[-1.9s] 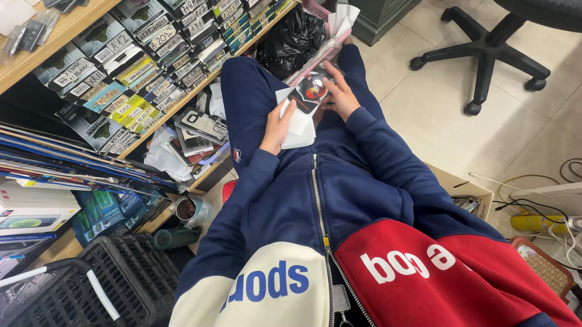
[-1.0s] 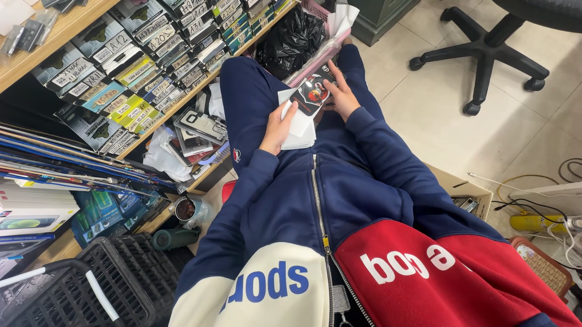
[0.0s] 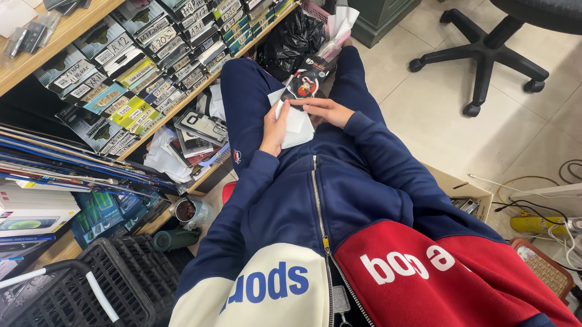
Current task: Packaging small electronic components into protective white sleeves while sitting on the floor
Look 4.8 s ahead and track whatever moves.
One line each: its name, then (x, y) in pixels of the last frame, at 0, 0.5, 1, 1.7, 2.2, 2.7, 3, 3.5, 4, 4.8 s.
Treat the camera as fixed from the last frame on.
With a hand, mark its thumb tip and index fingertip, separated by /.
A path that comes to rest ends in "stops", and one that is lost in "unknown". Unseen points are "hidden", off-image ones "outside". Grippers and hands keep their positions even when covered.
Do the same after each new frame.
black screen protector with printed backing: (306, 81) (316, 89) (314, 86) (317, 87) (312, 86) (312, 89) (305, 80) (316, 87) stops
right hand: (301, 107)/(294, 100) (329, 79)/(333, 60) (304, 99)/(297, 88) (304, 103)/(295, 95) (306, 101)/(300, 88) (327, 82)/(332, 61) (303, 113)/(294, 106) (330, 76)/(334, 57) (303, 101)/(292, 93) (303, 102)/(294, 89)

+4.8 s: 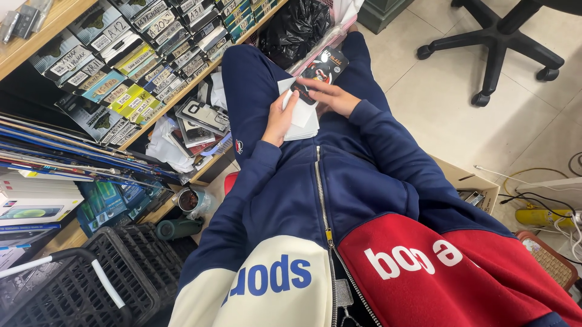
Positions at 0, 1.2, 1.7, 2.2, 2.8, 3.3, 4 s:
black screen protector with printed backing: (320, 74) (312, 67) (317, 70) (315, 81) (347, 53) (329, 59) (319, 79)
stack of white sleeves: (300, 114) (298, 111) (300, 112) (290, 104) (291, 92) stops
left hand: (299, 92)/(300, 90) (294, 89)/(294, 84) (299, 90)/(300, 86) (286, 87)/(298, 92) (301, 95)/(306, 99) stops
right hand: (308, 93)/(298, 79) (308, 107)/(299, 99) (343, 56)/(342, 58) (315, 80)/(319, 85) (354, 56)/(347, 62) (338, 63)/(332, 70) (328, 79)/(328, 59)

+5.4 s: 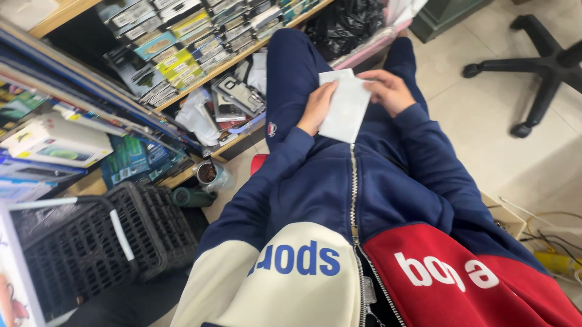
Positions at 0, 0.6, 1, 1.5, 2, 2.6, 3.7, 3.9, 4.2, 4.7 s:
white paper sleeve: (346, 109) (466, 126) (439, 175) (431, 190) (427, 219) (448, 224) (458, 226) (458, 226) (458, 226) hidden
stack of white sleeves: (331, 84) (334, 111) (316, 98) (320, 98) (321, 102) (327, 105) (333, 89) (324, 81) (319, 87) (339, 92)
white paper sleeve: hidden hidden hidden hidden hidden hidden hidden hidden (325, 79) (373, 66)
left hand: (337, 84)/(342, 87) (336, 104)/(341, 102) (317, 89)/(321, 90) (321, 87)/(325, 89) (320, 93)/(323, 95) (327, 95)/(330, 99) (333, 81)/(338, 68) (325, 76)/(324, 52) (322, 80)/(313, 50) (351, 69)/(354, 59)
right hand: (364, 86)/(361, 74) (499, 131)/(491, 128) (468, 179)/(467, 182) (453, 203)/(455, 199) (445, 233)/(447, 236) (467, 242)/(468, 239) unknown

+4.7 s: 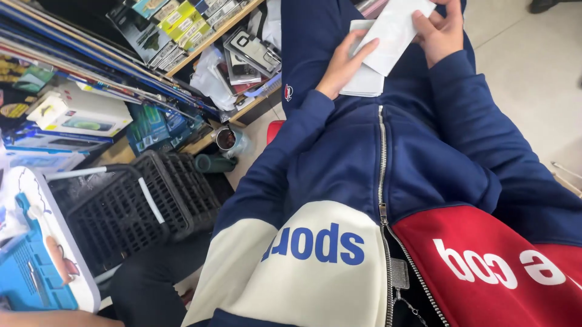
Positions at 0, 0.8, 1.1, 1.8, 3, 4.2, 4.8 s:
stack of white sleeves: (364, 73) (349, 61) (345, 66) (338, 78) (338, 79) (335, 71) (334, 73)
white paper sleeve: (395, 33) (373, 36) (363, 44) (354, 53) (353, 55) (356, 61) (353, 61)
black screen protector with printed backing: hidden hidden hidden hidden (377, 20) (377, 10) outside
left hand: (373, 45)/(371, 32) (361, 47)/(357, 37) (352, 52)/(346, 44) (348, 57)/(344, 53) (348, 58)/(346, 57) (335, 51)/(346, 57) (342, 54)/(344, 60)
right hand: (417, 17)/(430, 1) outside (384, 2)/(383, 8) (373, 11)/(375, 17) (384, 3)/(380, 14) (367, 15)/(368, 20) outside

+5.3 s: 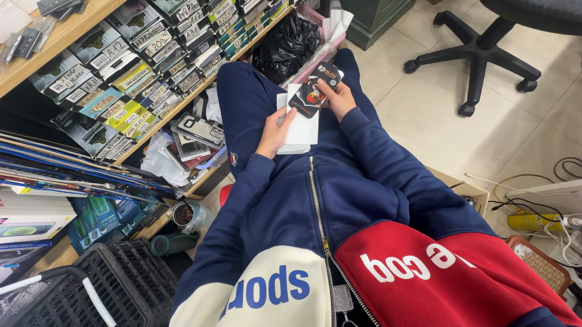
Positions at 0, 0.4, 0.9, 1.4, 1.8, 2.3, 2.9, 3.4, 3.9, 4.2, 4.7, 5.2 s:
white paper sleeve: (303, 121) (301, 121) (299, 121) (297, 120) stops
black screen protector with printed backing: (316, 90) (314, 89) (309, 91) (306, 90) (307, 90) (307, 94) (306, 91) (303, 88) (304, 92) (298, 87) (299, 90) (303, 93)
left hand: (296, 111)/(299, 113) (295, 110)/(299, 112) (292, 113)/(295, 110) (292, 110)/(293, 107) (292, 110)/(293, 107) (294, 111)/(295, 108) (292, 110)/(293, 107) (289, 110)/(290, 107) stops
right hand: (317, 80)/(320, 86) (314, 84)/(318, 89) (312, 88)/(320, 63) (302, 96)/(300, 77) (299, 107)/(290, 94) (320, 83)/(322, 65) (302, 99)/(297, 84) (296, 113)/(286, 103) (313, 92)/(311, 77) (298, 113)/(289, 104) (305, 98)/(297, 90) (315, 87)/(313, 73)

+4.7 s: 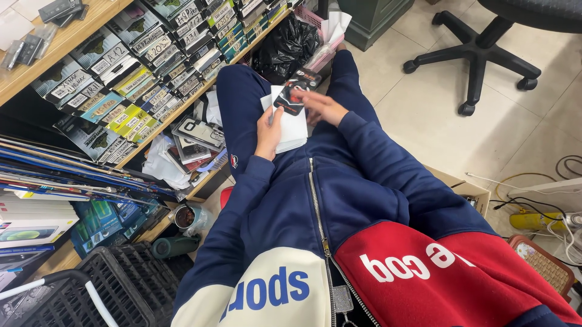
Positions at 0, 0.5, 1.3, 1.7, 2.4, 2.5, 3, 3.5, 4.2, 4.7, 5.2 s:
right hand: (303, 98)/(296, 90) (314, 87)/(312, 72) (308, 90)/(306, 77) (296, 109)/(289, 96) (301, 101)/(298, 86) (294, 116)/(286, 100) (309, 90)/(313, 71) (297, 108)/(289, 94) (296, 110)/(287, 99) (303, 98)/(296, 87) (300, 105)/(291, 102)

